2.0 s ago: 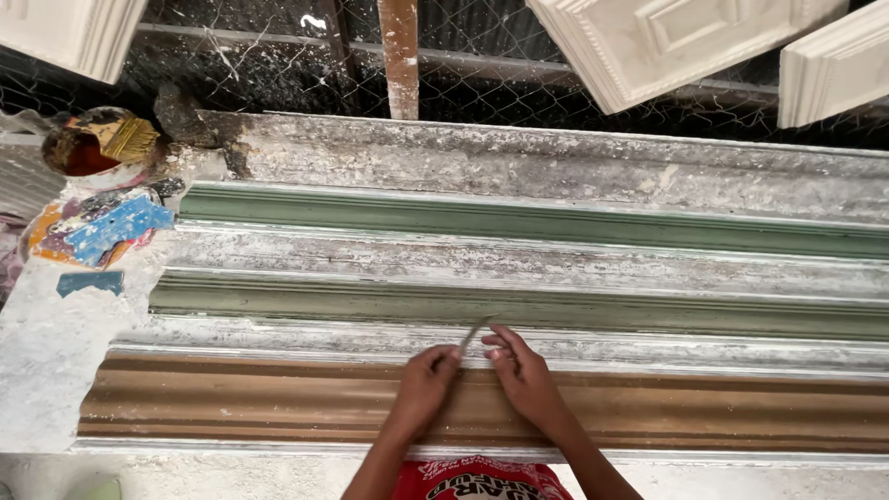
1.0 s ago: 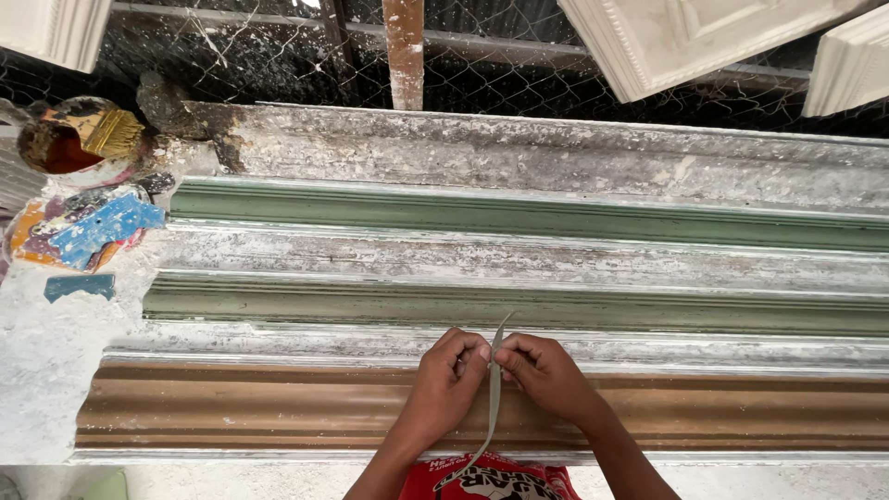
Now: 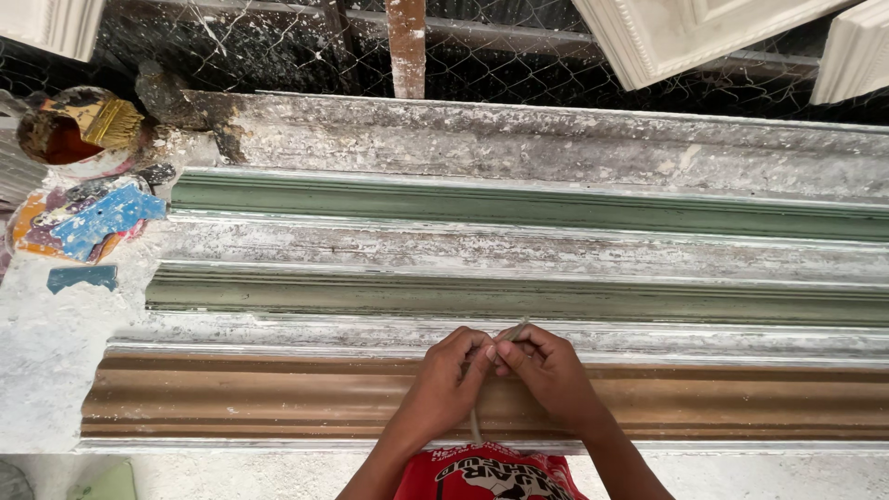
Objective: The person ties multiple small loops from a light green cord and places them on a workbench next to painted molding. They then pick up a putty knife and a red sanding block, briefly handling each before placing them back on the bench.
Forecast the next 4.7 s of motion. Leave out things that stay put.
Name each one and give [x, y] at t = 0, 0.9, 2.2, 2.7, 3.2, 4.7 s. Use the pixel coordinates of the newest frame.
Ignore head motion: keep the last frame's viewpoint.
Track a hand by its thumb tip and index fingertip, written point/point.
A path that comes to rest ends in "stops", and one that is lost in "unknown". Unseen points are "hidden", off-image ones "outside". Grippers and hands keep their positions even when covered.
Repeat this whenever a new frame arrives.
light green cord strand: [483, 382] [474, 306] [596, 297] [469, 330] [440, 346] [436, 332]
light green cord strand: hidden hidden [404, 300] [392, 322] [295, 327] [295, 327]
left hand: [492, 351]/[491, 353] [462, 321]/[464, 324] [358, 292]/[364, 297] [374, 271]/[372, 261] [430, 305]/[430, 295] [426, 301]/[429, 289]
right hand: [504, 350]/[494, 350] [472, 325]/[468, 321] [601, 293]/[594, 294] [487, 309]/[477, 311] [448, 309]/[444, 306] [444, 312]/[444, 313]

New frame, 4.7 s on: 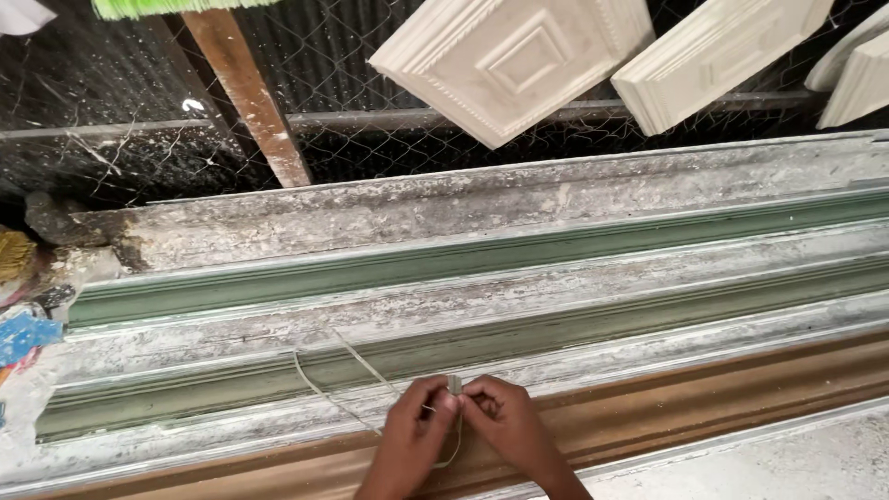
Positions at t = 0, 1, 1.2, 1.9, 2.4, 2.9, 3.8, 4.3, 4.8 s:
light green cord strand: [457, 424] [458, 451] [448, 441] [567, 401] [581, 409] [470, 441] [419, 438] [419, 445] [419, 489]
light green cord strand: hidden hidden hidden [346, 401] [286, 409] [281, 436] stops
left hand: [442, 394]/[441, 380] [427, 402]/[422, 395] [426, 406]/[419, 401] [292, 392]/[292, 398] [270, 388]/[249, 378] outside/[453, 488] [408, 468]/[423, 486] [410, 477]/[423, 485] [381, 489]/[397, 461]
right hand: [460, 401]/[459, 401] [440, 400]/[440, 395] [437, 406]/[436, 401] [653, 400]/[648, 413] [620, 383]/[611, 404] [471, 387]/[471, 404] [441, 417]/[429, 419] [430, 424]/[419, 424] [415, 461]/[406, 460]

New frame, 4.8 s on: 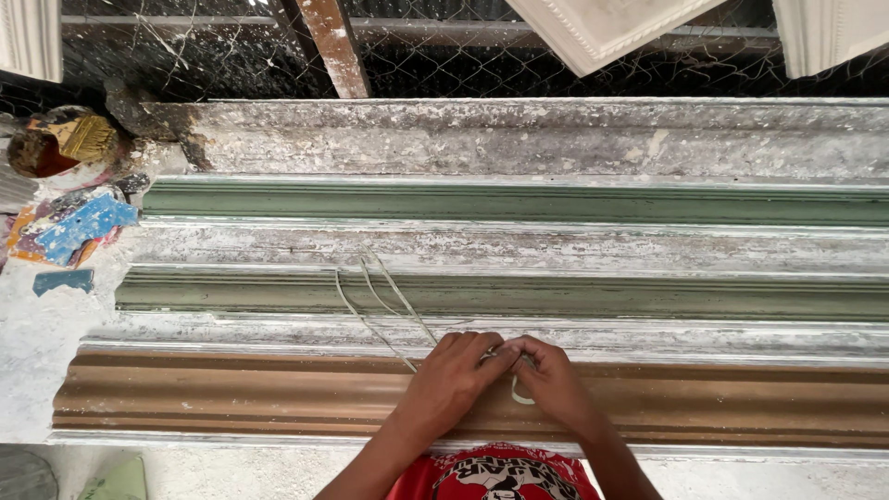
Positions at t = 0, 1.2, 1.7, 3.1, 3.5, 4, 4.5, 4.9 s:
light green cord strand: [517, 382] [540, 340] [534, 325] [508, 366] [521, 365] [516, 350] [504, 358] [505, 351]
left hand: [488, 368]/[508, 346] [501, 356]/[498, 353] [513, 374]/[506, 365] [504, 349]/[509, 359] [513, 351]/[513, 351] [510, 359]/[513, 347] [496, 363]/[507, 362] [496, 354]/[503, 360]
right hand: [508, 361]/[497, 359] [512, 349]/[492, 342] [523, 341]/[503, 338] [518, 353]/[517, 351] [527, 362]/[538, 348] [521, 353]/[526, 344] [510, 356]/[507, 345] [506, 364]/[504, 346]

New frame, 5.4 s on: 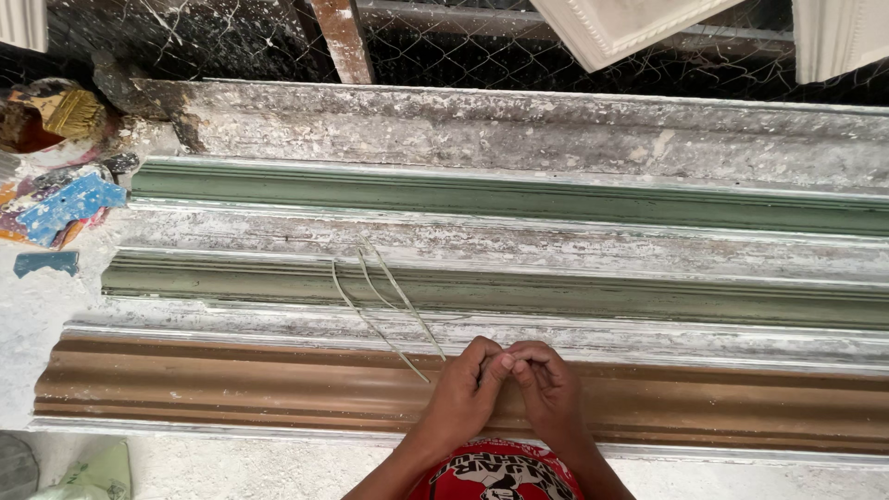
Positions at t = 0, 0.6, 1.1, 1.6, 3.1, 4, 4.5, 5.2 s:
light green cord strand: [507, 356] [506, 369] [514, 360] [510, 365] [518, 353] [536, 356] [519, 346] [530, 356]
left hand: [509, 359]/[505, 366] [514, 371]/[514, 365] [511, 365]/[508, 355] [497, 352]/[505, 360] [501, 347]/[517, 342] [530, 385]/[528, 386] [495, 332]/[509, 332] [520, 353]/[505, 357]
right hand: [516, 365]/[510, 357] [529, 366]/[526, 358] [549, 350]/[545, 342] [530, 363]/[515, 367] [558, 367]/[551, 378] [575, 348]/[571, 354] [561, 351]/[562, 361] [551, 353]/[552, 363]

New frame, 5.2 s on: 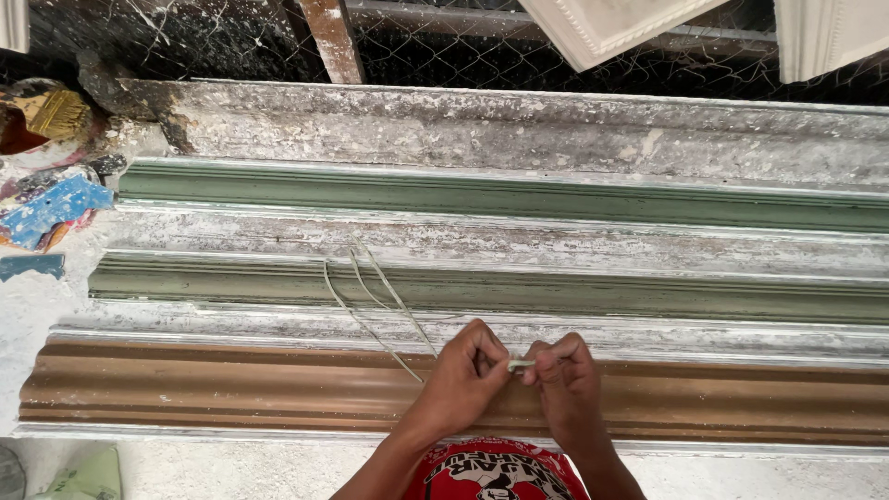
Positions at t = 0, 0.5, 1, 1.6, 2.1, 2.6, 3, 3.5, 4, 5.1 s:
light green cord strand: [520, 364] [497, 339] [526, 352] [517, 359] [466, 287] [456, 289] stops
light green cord strand: [382, 304] [382, 304] [382, 304] [382, 304] [382, 304] [382, 304] [375, 298] [442, 368] [426, 406] [423, 373]
left hand: [511, 359]/[496, 363] [486, 325]/[484, 314] [512, 385]/[507, 388] [498, 360]/[493, 361] [466, 310]/[465, 304] [403, 330]/[413, 313] [420, 328]/[426, 316] [444, 385]/[448, 373] [423, 366]/[434, 368] [412, 388]/[431, 372]
right hand: [542, 358]/[543, 368] [539, 356]/[541, 364] [554, 343]/[548, 352] [549, 349]/[547, 358] [583, 335]/[569, 325] [572, 346]/[560, 337] [539, 351]/[516, 353] [476, 343]/[454, 352] [478, 334]/[463, 350] [449, 380]/[447, 387]

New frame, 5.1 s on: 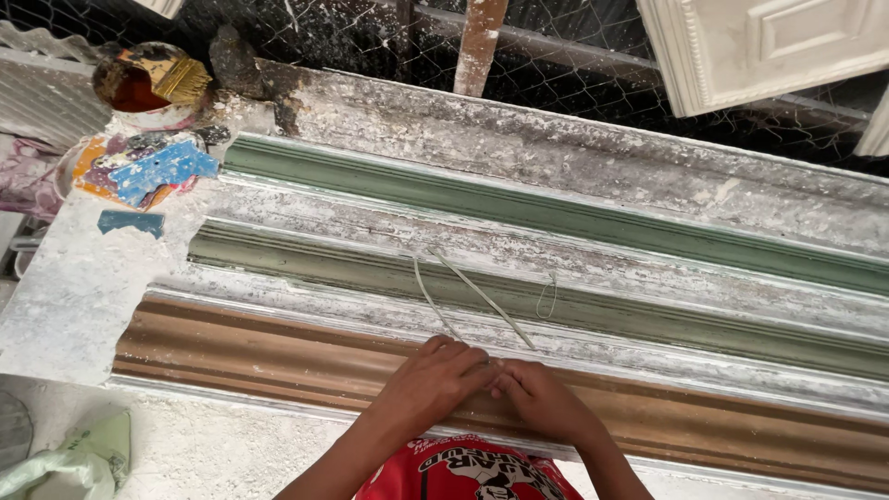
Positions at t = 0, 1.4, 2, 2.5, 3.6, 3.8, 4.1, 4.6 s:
light green cord strand: [497, 367] [533, 334] [488, 365] [508, 365] [524, 347] [522, 348] [519, 351] [514, 347]
left hand: [473, 380]/[493, 368] [512, 376]/[509, 368] [525, 421]/[531, 406] [507, 348]/[510, 357] [519, 352]/[525, 345] [519, 354]/[524, 349] [513, 353]/[524, 355] [508, 352]/[512, 355]
right hand: [495, 379]/[489, 386] [522, 351]/[508, 344] [519, 415]/[507, 417] [520, 354]/[520, 353] [531, 354]/[533, 345] [528, 351]/[524, 343] [525, 351]/[521, 342] [519, 354]/[515, 345]

